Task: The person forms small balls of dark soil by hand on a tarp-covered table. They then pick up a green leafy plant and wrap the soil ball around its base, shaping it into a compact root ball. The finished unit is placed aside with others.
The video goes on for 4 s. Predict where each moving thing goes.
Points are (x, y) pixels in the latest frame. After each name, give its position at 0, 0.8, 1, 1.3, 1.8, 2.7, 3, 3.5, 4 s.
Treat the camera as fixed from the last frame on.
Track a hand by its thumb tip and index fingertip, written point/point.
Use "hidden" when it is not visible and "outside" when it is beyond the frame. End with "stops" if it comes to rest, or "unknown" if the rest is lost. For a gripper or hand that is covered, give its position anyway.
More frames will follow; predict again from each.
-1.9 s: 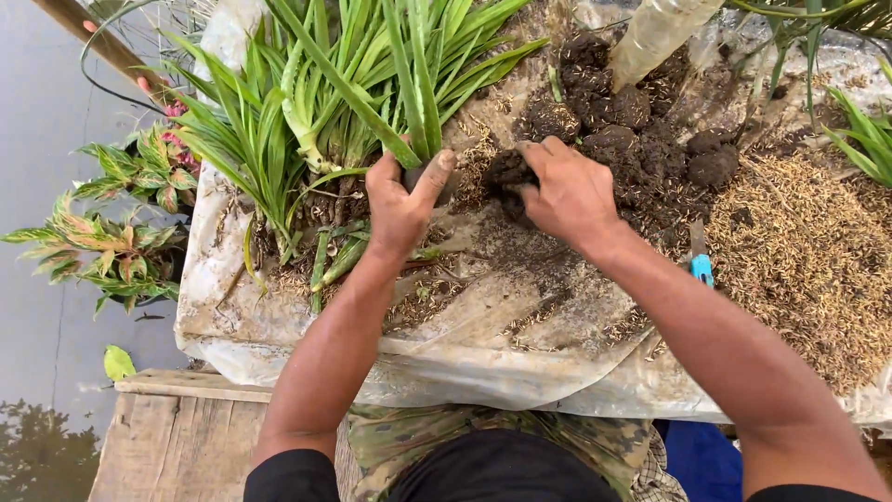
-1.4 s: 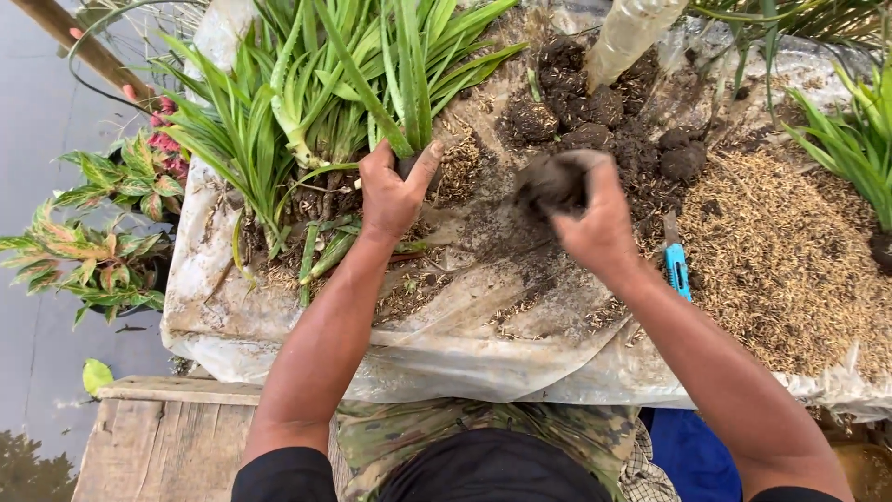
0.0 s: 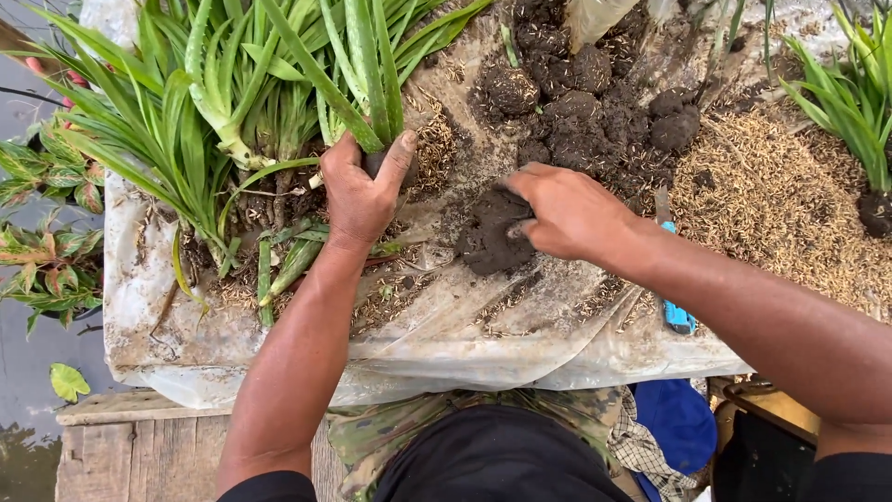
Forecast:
small clump of dark soil: (666, 103) (666, 103) (666, 103) (666, 103) (666, 103) (605, 104) (608, 95) (648, 101) (644, 93)
left hand: (403, 143)/(397, 141) (409, 140)/(403, 139) (408, 138)/(403, 139) (413, 137)/(407, 136) (403, 137)/(398, 136) (413, 149)/(405, 145) (415, 145)/(407, 143) stops
right hand: (531, 225)/(511, 187) (532, 220)/(526, 170) (553, 246)/(523, 189) (539, 214)/(514, 181) (525, 230)/(527, 189) (613, 124)/(609, 116) (608, 122)/(615, 109) (648, 118)/(651, 94) (625, 124)/(636, 96)

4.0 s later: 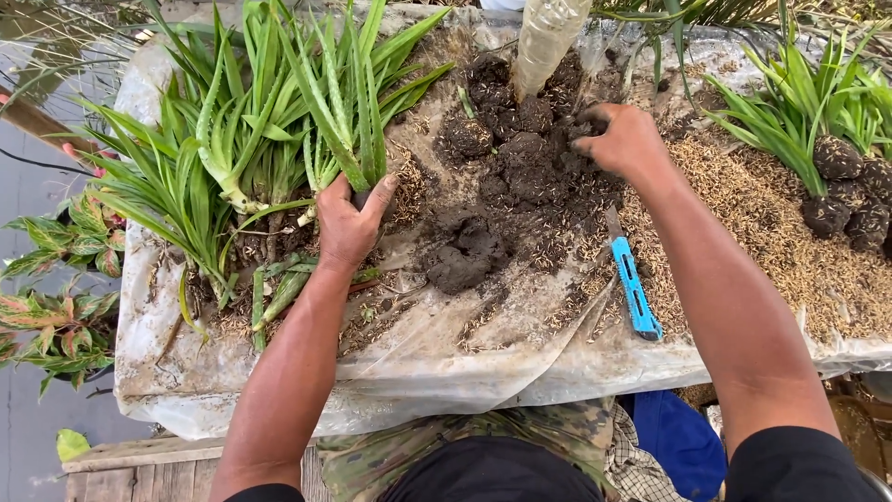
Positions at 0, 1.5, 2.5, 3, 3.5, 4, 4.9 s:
right hand: (574, 157)/(581, 134) (498, 259)/(487, 252) (485, 227)/(478, 209) (456, 233)/(442, 189) (452, 238)/(443, 199) (463, 229)/(466, 183) (498, 242)/(479, 194)

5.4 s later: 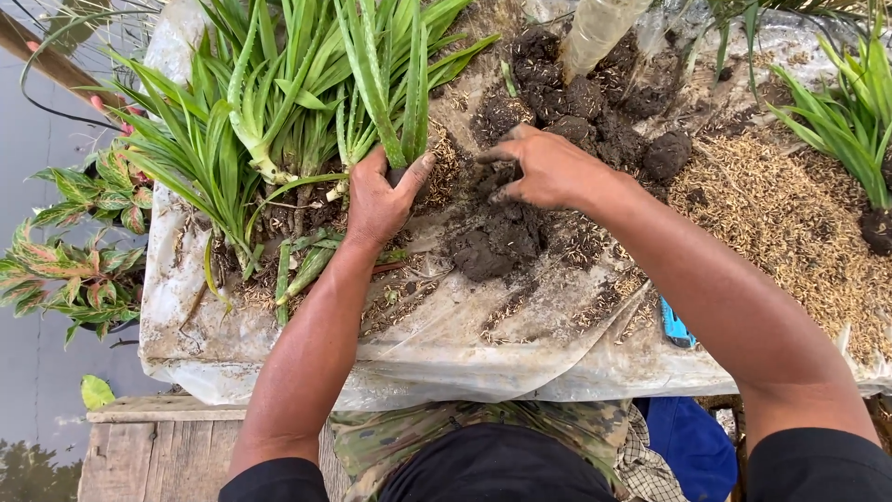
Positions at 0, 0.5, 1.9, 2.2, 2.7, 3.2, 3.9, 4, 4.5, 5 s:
right hand: (494, 199)/(488, 161) (529, 181)/(523, 141) (537, 249)/(519, 227) (544, 241)/(522, 188) (512, 235)/(504, 177) (541, 230)/(523, 175) (540, 228)/(525, 181) (518, 243)/(518, 181) (546, 260)/(525, 204) (517, 227)/(504, 210)

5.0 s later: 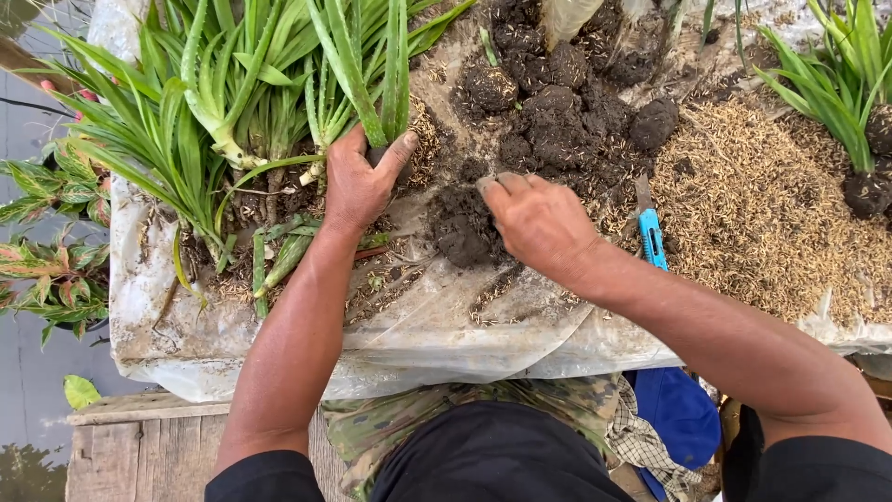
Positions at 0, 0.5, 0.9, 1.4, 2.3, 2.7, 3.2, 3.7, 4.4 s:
large lump of dark wet soil: (467, 227) (484, 232) (472, 234) (471, 232) (471, 231) (476, 236) (473, 226) (498, 196) (497, 194)
right hand: (502, 205)/(488, 187) (512, 205)/(500, 186) (511, 231)/(500, 208) (502, 231)/(487, 190) (489, 230)/(475, 165) (512, 246)/(490, 184) (508, 218)/(471, 181) (513, 192)/(516, 148) (562, 170)/(522, 135)

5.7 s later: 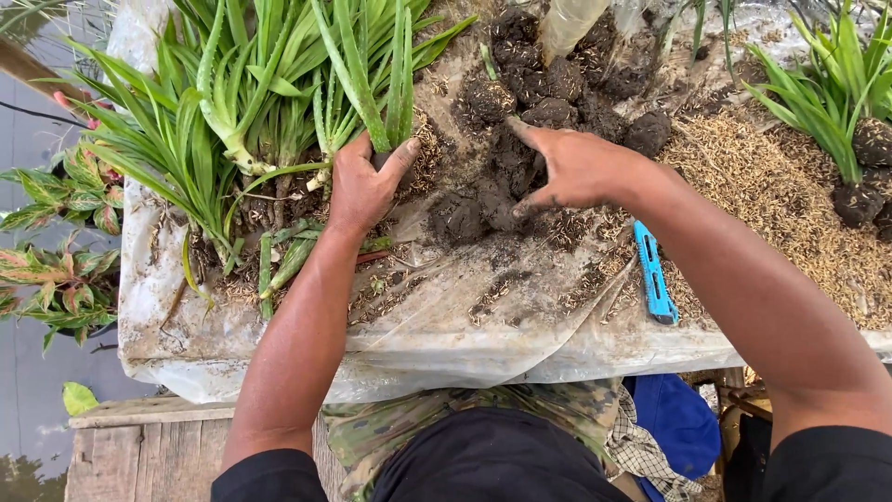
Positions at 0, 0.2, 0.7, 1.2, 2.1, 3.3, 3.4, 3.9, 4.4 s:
large lump of dark wet soil: (491, 198) (484, 207) (483, 220) (463, 213) (454, 212) (538, 158) (526, 172) (516, 222) (474, 219)
left hand: (409, 150)/(399, 157) (410, 143)/(402, 153) (402, 149)/(396, 158) (405, 150)/(396, 161) (411, 145)/(401, 156) (414, 141)/(404, 141) (414, 141)/(405, 136) (403, 148)/(395, 158) (407, 145)/(400, 154)
right hand: (528, 204)/(518, 130) (521, 237)/(509, 149) (524, 261)/(501, 170) (507, 185)/(483, 172) (495, 223)/(468, 180) (563, 159)/(545, 106) (562, 170)/(541, 126) (555, 220)/(534, 172) (524, 209)/(495, 172)

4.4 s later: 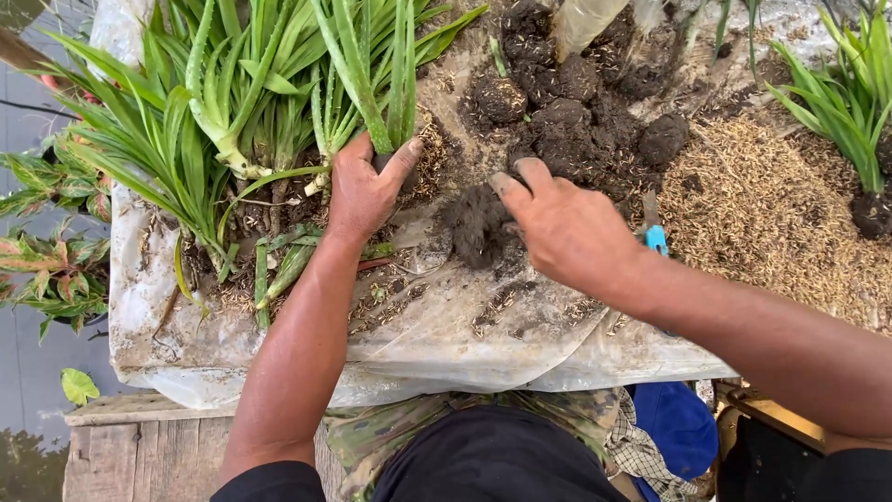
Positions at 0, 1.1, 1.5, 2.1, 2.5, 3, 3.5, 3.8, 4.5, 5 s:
large lump of dark wet soil: (479, 226) (471, 219) (471, 215) (479, 221) (503, 236) (488, 245) (472, 243) (498, 214) (521, 217) (481, 228)
right hand: (533, 217)/(503, 177) (514, 219)/(518, 212) (511, 196)/(504, 187) (462, 160)/(457, 152) (497, 244)/(507, 230) (489, 239)/(476, 207) (456, 228)/(475, 208) (489, 191)/(504, 183) (513, 173)/(508, 182) (467, 233)/(474, 211)

